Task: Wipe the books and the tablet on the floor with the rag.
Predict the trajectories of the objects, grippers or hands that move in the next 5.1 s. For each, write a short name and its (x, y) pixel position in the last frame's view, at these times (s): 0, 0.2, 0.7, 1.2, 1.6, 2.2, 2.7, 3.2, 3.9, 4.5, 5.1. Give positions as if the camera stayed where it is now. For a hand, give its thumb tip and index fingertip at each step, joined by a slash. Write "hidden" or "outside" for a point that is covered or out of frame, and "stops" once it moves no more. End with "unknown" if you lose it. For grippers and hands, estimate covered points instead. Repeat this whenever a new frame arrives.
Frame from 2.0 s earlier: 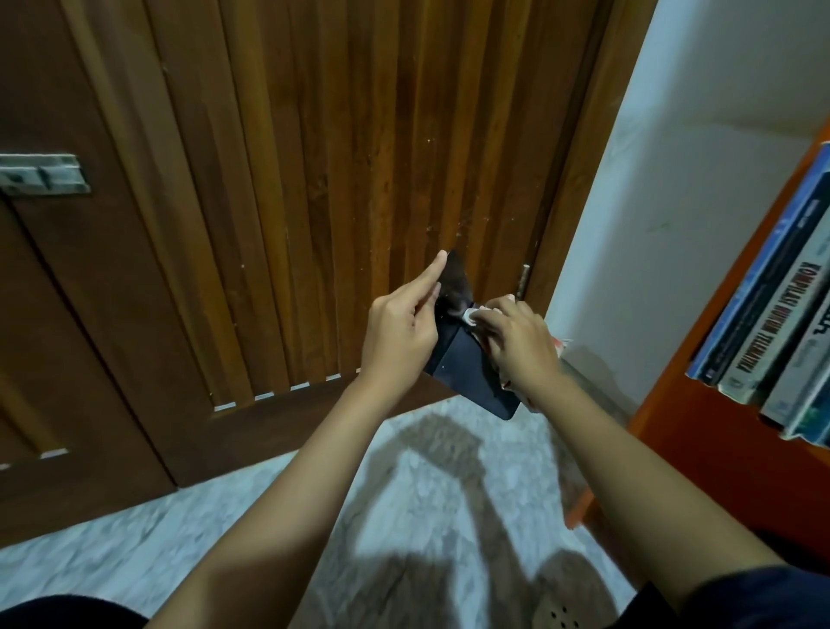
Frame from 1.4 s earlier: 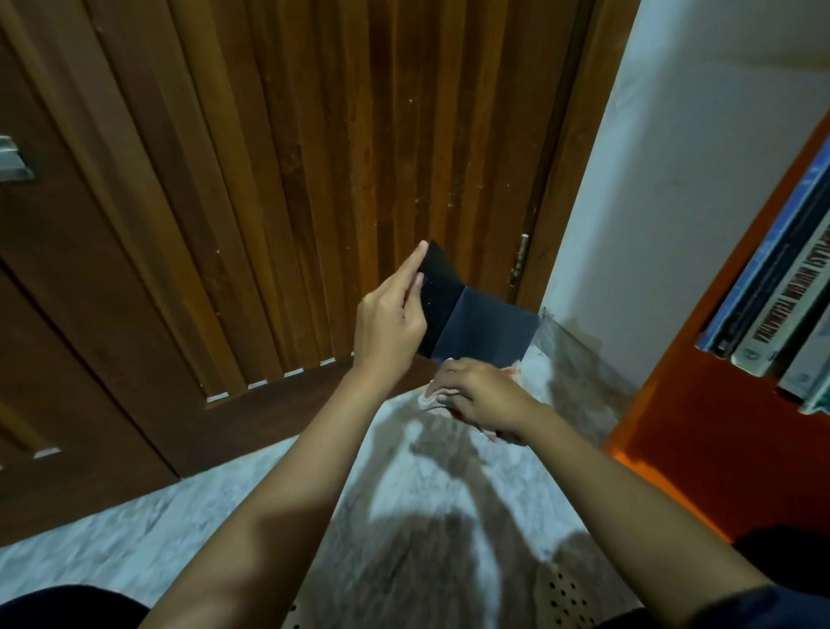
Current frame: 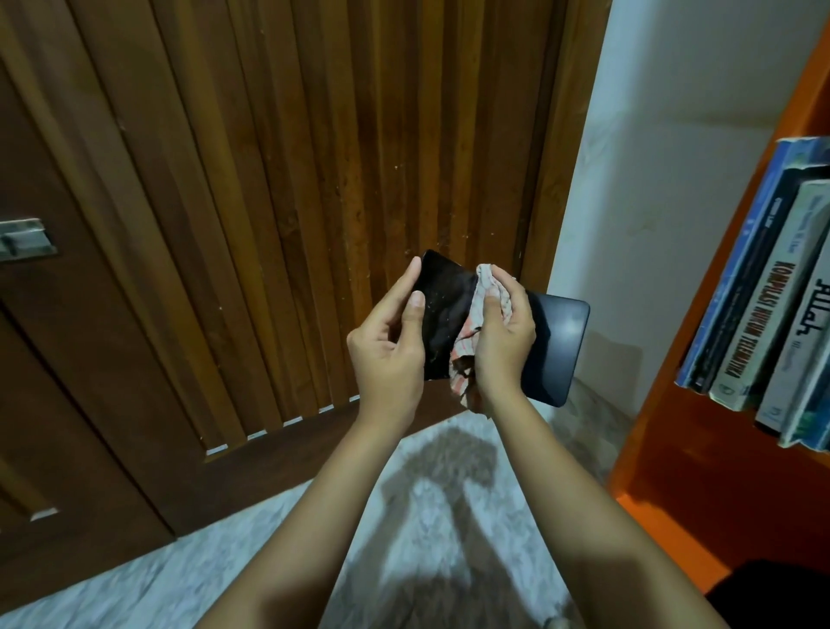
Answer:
black L-shaped metal bookend: (482, 332) (480, 329) (500, 335) (487, 332) (472, 335) (523, 345) (537, 376) (444, 384) (448, 410) (476, 371) (463, 370)
white and red checked rag: (472, 331) (462, 327) (440, 324) (430, 347) (440, 392) (471, 355) (463, 300) (526, 348) (520, 432) (475, 432) (465, 442)
left hand: (416, 298)/(404, 261) (417, 293)/(404, 254) (409, 291)/(406, 259) (387, 288)/(391, 261) (366, 304)/(366, 282) (435, 303)/(433, 268) (445, 316)/(443, 282) (403, 331)/(402, 303) (417, 346)/(422, 317) (426, 345)/(417, 313) (380, 346)/(370, 327)
right hand: (495, 290)/(492, 267) (479, 282)/(472, 260) (447, 287)/(439, 263) (415, 325)/(403, 301) (427, 366)/(412, 354) (499, 321)/(501, 294) (479, 273)/(476, 252) (537, 294)/(529, 283) (518, 399)/(505, 389) (475, 386)/(469, 378) (457, 403)/(451, 388)

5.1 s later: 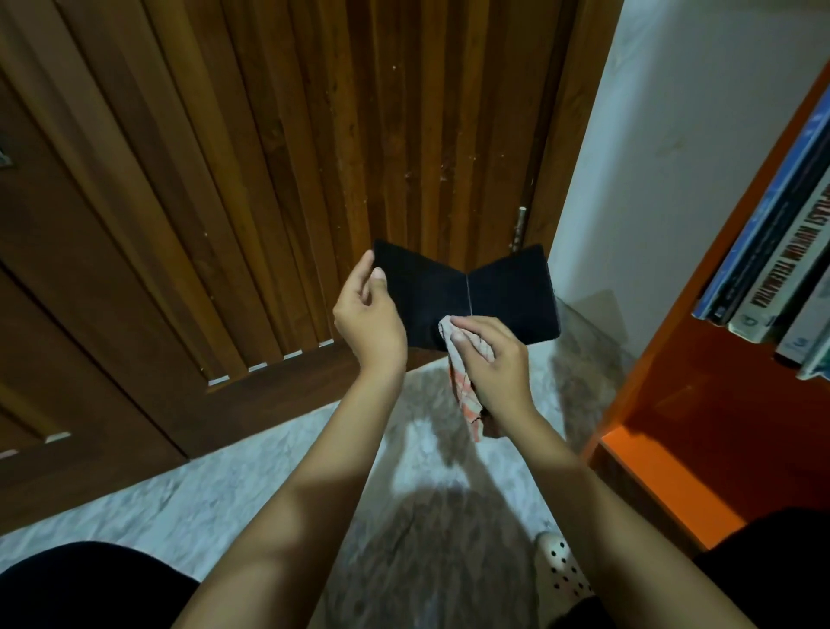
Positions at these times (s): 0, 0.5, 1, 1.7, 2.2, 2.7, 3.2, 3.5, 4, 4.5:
black L-shaped metal bookend: (464, 298) (470, 295) (450, 296) (453, 295) (444, 304) (470, 287) (458, 258) (451, 257) (433, 257) (414, 253)
white and red checked rag: (464, 374) (461, 358) (498, 370) (483, 283) (456, 282) (463, 291) (464, 312) (482, 316) (476, 331) (477, 352)
left hand: (375, 271)/(364, 252) (404, 267)/(388, 241) (412, 264)/(390, 216) (423, 287)/(412, 244) (432, 284)/(420, 241) (451, 279)/(446, 233) (439, 262)/(430, 217) (432, 257)/(418, 216) (400, 256)/(385, 219) (370, 255)/(355, 225)
right hand: (457, 333)/(451, 319) (445, 337)/(441, 311) (490, 283)/(479, 268) (488, 224)/(489, 200) (456, 217)/(449, 191) (471, 236)/(468, 217) (467, 268)/(460, 252) (492, 274)/(496, 253) (488, 298)/(488, 275) (479, 319)/(492, 284)

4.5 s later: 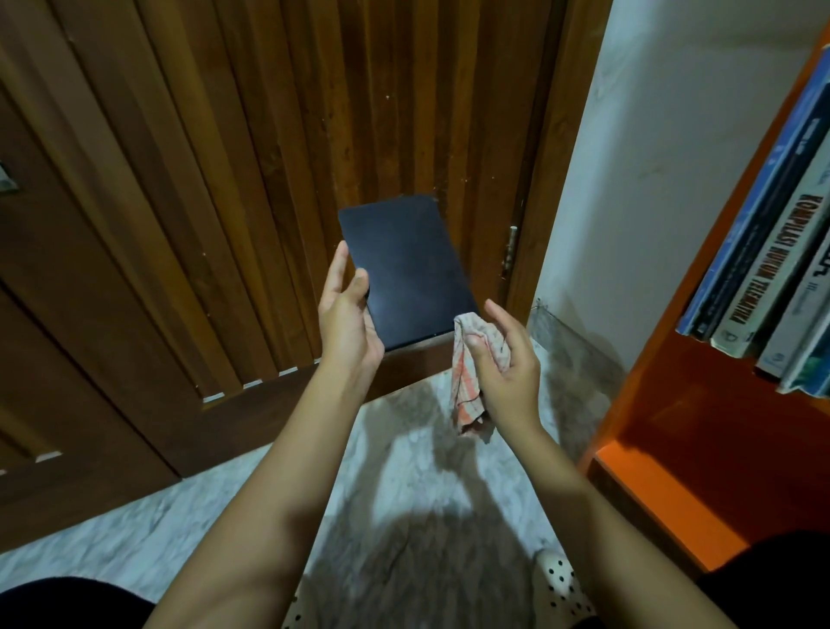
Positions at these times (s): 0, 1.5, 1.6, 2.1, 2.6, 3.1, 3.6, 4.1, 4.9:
black L-shaped metal bookend: (407, 272) (427, 360) (425, 357) (441, 331) (444, 320) (443, 323) (456, 316) (436, 310) (417, 384)
white and red checked rag: (469, 368) (454, 375) (450, 373) (433, 375) (483, 367) (473, 346) (436, 398) (447, 342) (481, 521)
left hand: (365, 274)/(351, 246) (411, 312)/(427, 300) (410, 313)/(428, 301) (400, 312)/(423, 299) (407, 302)/(423, 286) (409, 303)/(426, 289) (408, 314)/(420, 301) (405, 306)/(415, 292) (396, 385)/(402, 376)
right hand: (471, 335)/(483, 302) (456, 314)/(449, 301) (451, 316)/(445, 301) (429, 328)/(424, 310) (504, 318)/(502, 303) (490, 294)/(486, 277) (440, 363)/(436, 346) (462, 295)/(459, 276) (484, 478)/(483, 479)

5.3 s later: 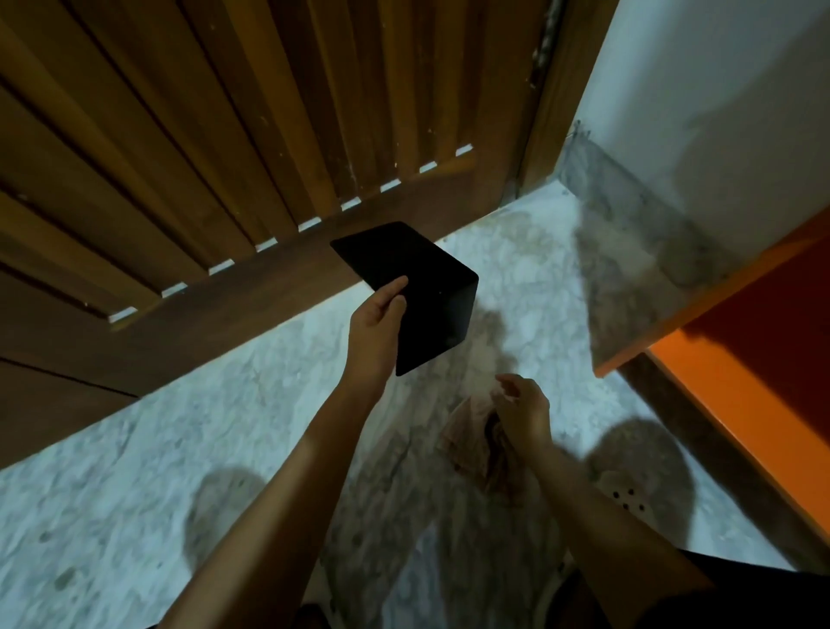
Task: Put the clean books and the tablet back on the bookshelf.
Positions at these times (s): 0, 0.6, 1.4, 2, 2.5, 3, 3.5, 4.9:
black L-shaped metal bookend: (421, 285) (645, 188) hidden hidden hidden hidden outside outside
left hand: (397, 297)/(407, 278) (656, 434)/(711, 324) unknown
right hand: (499, 395)/(498, 380) (786, 121)/(780, 59) unknown

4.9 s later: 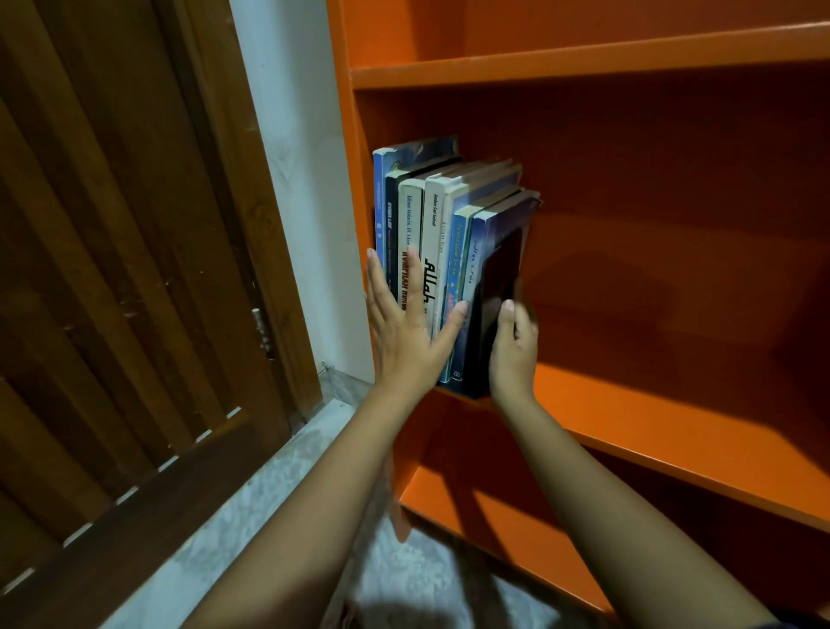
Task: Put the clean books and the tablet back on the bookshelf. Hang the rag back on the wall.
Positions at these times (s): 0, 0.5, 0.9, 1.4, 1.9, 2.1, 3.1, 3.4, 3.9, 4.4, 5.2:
white and red checked rag: hidden outside outside outside outside outside (278, 535) (269, 558) (293, 552) (279, 487) outside
left hand: (461, 300)/(405, 246) (436, 330)/(397, 279) (375, 481)/(354, 456) outside outside (298, 598)/(291, 606) (229, 457)/(240, 451) (265, 478)/(286, 465) (286, 478)/(300, 466) (253, 442)/(258, 440) outside
right hand: (506, 303)/(491, 302) (492, 347)/(496, 327) (428, 479)/(432, 484) (357, 624)/(358, 617) outside/(332, 622) (332, 608)/(330, 584) (337, 502)/(334, 467) (337, 490)/(320, 472) (316, 506)/(303, 494) (291, 442)/(283, 438) outside

